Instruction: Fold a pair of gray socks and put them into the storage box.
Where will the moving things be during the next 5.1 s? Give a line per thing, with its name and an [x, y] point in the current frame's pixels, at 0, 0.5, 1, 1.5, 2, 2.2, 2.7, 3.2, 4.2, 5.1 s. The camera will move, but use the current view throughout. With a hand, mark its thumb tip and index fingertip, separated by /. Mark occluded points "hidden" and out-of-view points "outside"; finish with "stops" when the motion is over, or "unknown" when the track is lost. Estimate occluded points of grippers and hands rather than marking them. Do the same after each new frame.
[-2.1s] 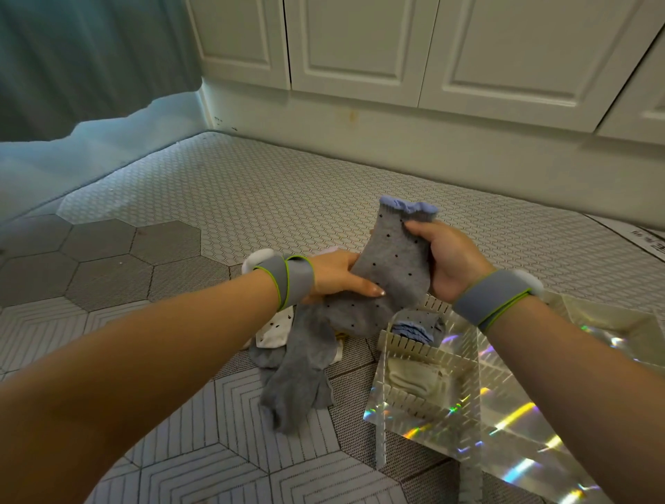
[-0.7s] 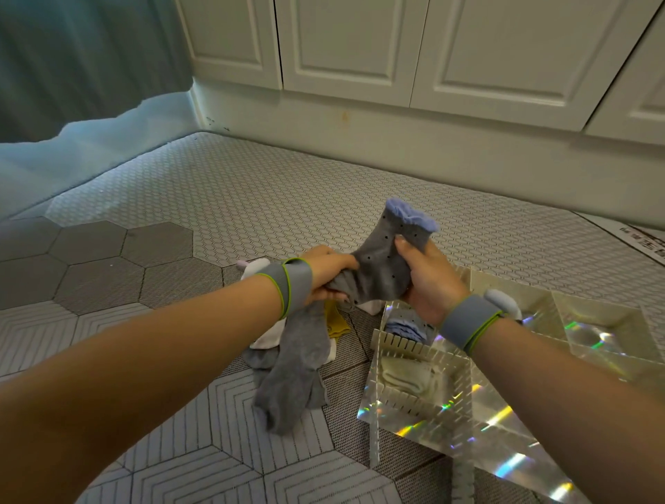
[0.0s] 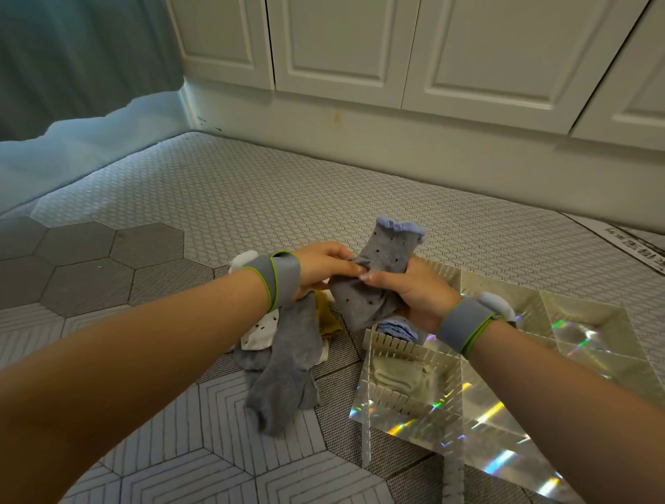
gray dotted socks with blue cuffs: [376, 275] [364, 278] [381, 298] [414, 275] [469, 284] [504, 285] [480, 312] [471, 306] hidden hidden
plain gray sock: [288, 364] [288, 364] [288, 364] [288, 364] [288, 364] [288, 364] [288, 364] [288, 364] [328, 308] [379, 285]
plain gray sock: [251, 360] [251, 360] [251, 360] [251, 360] [251, 360] [251, 360] [251, 360] [251, 360] [251, 360] [288, 384]
left hand: [362, 272]/[358, 266] [356, 257]/[369, 275] [383, 281]/[380, 274] [401, 273]/[390, 252] [426, 289]/[454, 273] [410, 277]/[433, 266] [368, 272]/[383, 262] [318, 274]/[335, 266] [339, 276]/[346, 264] [294, 370]/[315, 365]
right hand: [358, 280]/[358, 264] [381, 279]/[376, 271] [383, 292]/[395, 286] [429, 278]/[448, 270] [485, 292]/[481, 283] [519, 296]/[515, 287] [501, 310]/[495, 312] [486, 303]/[482, 308] [348, 287]/[346, 281] [390, 242]/[383, 246]

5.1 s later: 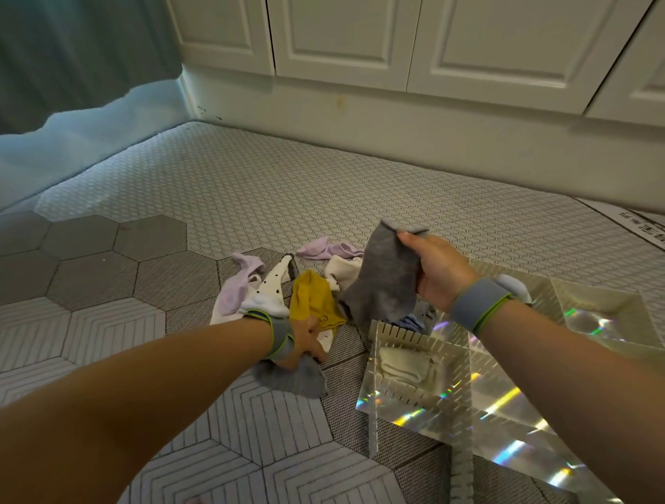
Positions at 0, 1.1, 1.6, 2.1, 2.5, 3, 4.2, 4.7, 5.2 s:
plain gray sock: [384, 275] [414, 268] [403, 277] [404, 273] [398, 274] [395, 276] [405, 270] [403, 258] [405, 247]
plain gray sock: [293, 376] [354, 286] [380, 283] [379, 277] [381, 277] [381, 280] [396, 272] [396, 259] [403, 248]
left hand: [300, 361]/[321, 356] [360, 244]/[368, 230] [375, 233]/[378, 220] [378, 228]/[376, 213] [380, 231]/[380, 217] [379, 231]/[372, 210] [364, 305]/[368, 288] [348, 270]/[350, 265] [363, 254]/[374, 237]
right hand: [396, 231]/[388, 235] [413, 215]/[403, 223] [405, 217]/[377, 233] [412, 207]/[379, 228] [412, 207]/[373, 227] [375, 237]/[369, 234] [420, 205]/[394, 213] [419, 212]/[391, 215] [423, 206]/[383, 220]

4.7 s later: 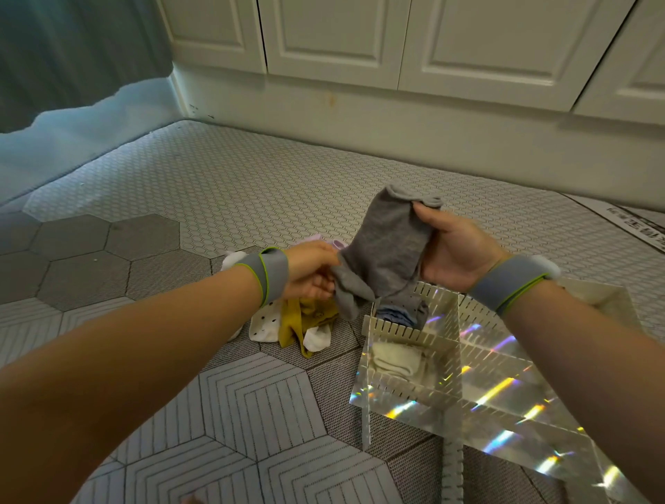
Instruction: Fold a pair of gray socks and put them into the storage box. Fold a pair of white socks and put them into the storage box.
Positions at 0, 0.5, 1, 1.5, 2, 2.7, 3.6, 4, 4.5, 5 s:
plain gray sock: [393, 253] [395, 242] [390, 259] [361, 261] [378, 262] [420, 276] [481, 333] [482, 334] [472, 333] hidden
plain gray sock: [384, 253] [390, 242] [385, 262] [358, 259] [375, 260] [417, 274] [479, 332] [480, 333] [471, 332] hidden
left hand: [340, 266]/[341, 261] [354, 250]/[366, 233] [382, 262]/[373, 258] [351, 248]/[359, 252] [368, 253]/[378, 248] [397, 266]/[393, 254] [405, 292]/[408, 287] [353, 284]/[358, 280] [301, 279]/[311, 278] [318, 267]/[329, 264]
right hand: [408, 208]/[381, 211] [411, 202]/[373, 215] [387, 246]/[372, 233] [368, 266]/[355, 247] [400, 260]/[390, 244] [434, 287]/[441, 239] [500, 342]/[488, 338] [507, 321]/[500, 330] [423, 291]/[406, 295] [388, 302]/[378, 304]

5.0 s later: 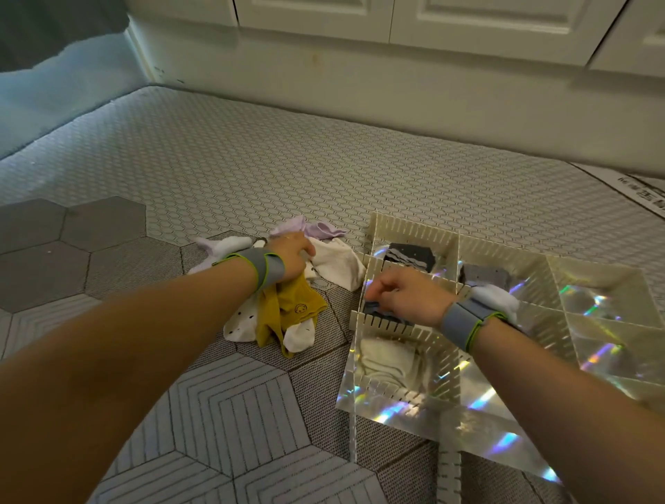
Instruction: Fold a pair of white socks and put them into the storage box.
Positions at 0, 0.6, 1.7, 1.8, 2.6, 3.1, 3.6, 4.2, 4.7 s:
white sock: [337, 262] [331, 242] [341, 275] [335, 279] [347, 255] [357, 245] [342, 245] [340, 246] [316, 279]
white sock: [201, 323] [201, 323] [201, 323] [201, 323] [201, 323] [201, 323] [196, 318] [203, 271] [233, 203]
left hand: [298, 256]/[312, 251] [309, 228]/[311, 208] [329, 263]/[349, 229] [331, 268]/[348, 241] [252, 260]/[259, 257] [246, 270]/[258, 270] [191, 306]/[189, 303] [203, 248]/[191, 241] [231, 195]/[219, 188]
right hand: [377, 295]/[366, 300] [382, 265]/[377, 266] [355, 255]/[356, 226] [351, 248]/[357, 224] [375, 208]/[364, 211] [380, 209]/[373, 199] [365, 198]/[353, 200] [364, 200]/[350, 205] [345, 226]/[319, 228]

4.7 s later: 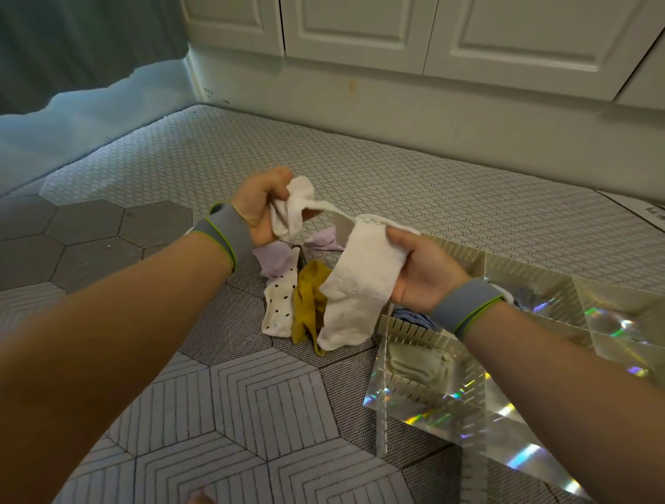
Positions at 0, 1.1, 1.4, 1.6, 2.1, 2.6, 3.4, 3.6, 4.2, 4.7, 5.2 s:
white sock: [362, 279] [382, 278] [382, 272] [392, 263] [386, 279] [395, 263] [390, 248] [379, 264] [395, 232] [381, 269] [394, 253]
white sock: [296, 208] [339, 306] [334, 288] [327, 268] [366, 283] [375, 272] [372, 268] [370, 269] [390, 235] [379, 271] [391, 256]
left hand: [290, 201]/[283, 195] [348, 233]/[353, 262] [335, 247]/[343, 237] [324, 226]/[329, 205] [379, 214]/[384, 198] [376, 221]/[371, 212] [366, 196]/[369, 185] [373, 188]/[382, 195] [377, 268]/[380, 245] [384, 263]/[390, 252] [367, 257]/[359, 230]
right hand: [385, 235]/[362, 235] [383, 249]/[357, 246] [384, 241]/[375, 241] [410, 216]/[396, 220] [383, 208]/[357, 220] [403, 200]/[376, 218] [407, 192]/[380, 203] [404, 192]/[371, 201] [420, 190]/[395, 196] [382, 234]/[372, 227] [395, 248]/[390, 223]

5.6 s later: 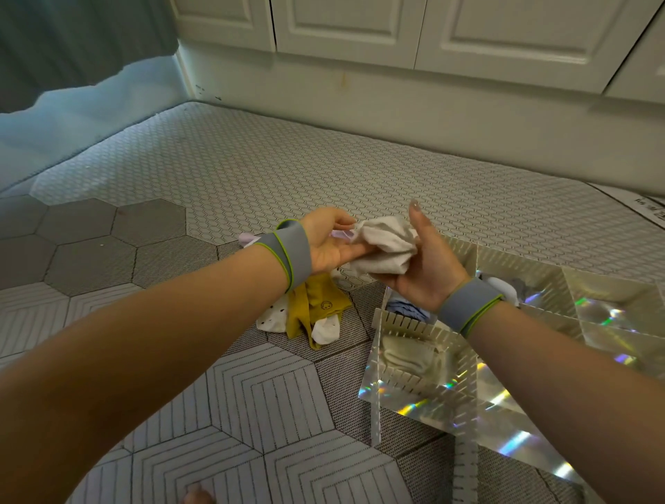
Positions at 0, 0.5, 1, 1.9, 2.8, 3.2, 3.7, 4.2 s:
white sock: [382, 247] [388, 255] [379, 280] [415, 266] [466, 274] [476, 287] [494, 299] [523, 354]
white sock: [379, 247] [384, 257] [376, 281] [411, 267] [464, 275] [473, 287] [492, 299] [520, 354]
left hand: [355, 227]/[362, 226] [381, 240]/[377, 238] [364, 245]/[367, 240] [386, 269]/[391, 279] [465, 276]/[457, 257] [455, 265]/[468, 267] [474, 294]/[467, 252] [464, 318]/[466, 273]
right hand: [402, 205]/[362, 229] [379, 228]/[369, 235] [371, 263]/[354, 266] [442, 217]/[385, 252] [473, 242]/[455, 250] [478, 271]/[465, 261] [497, 292]/[496, 270] [530, 355]/[559, 353]

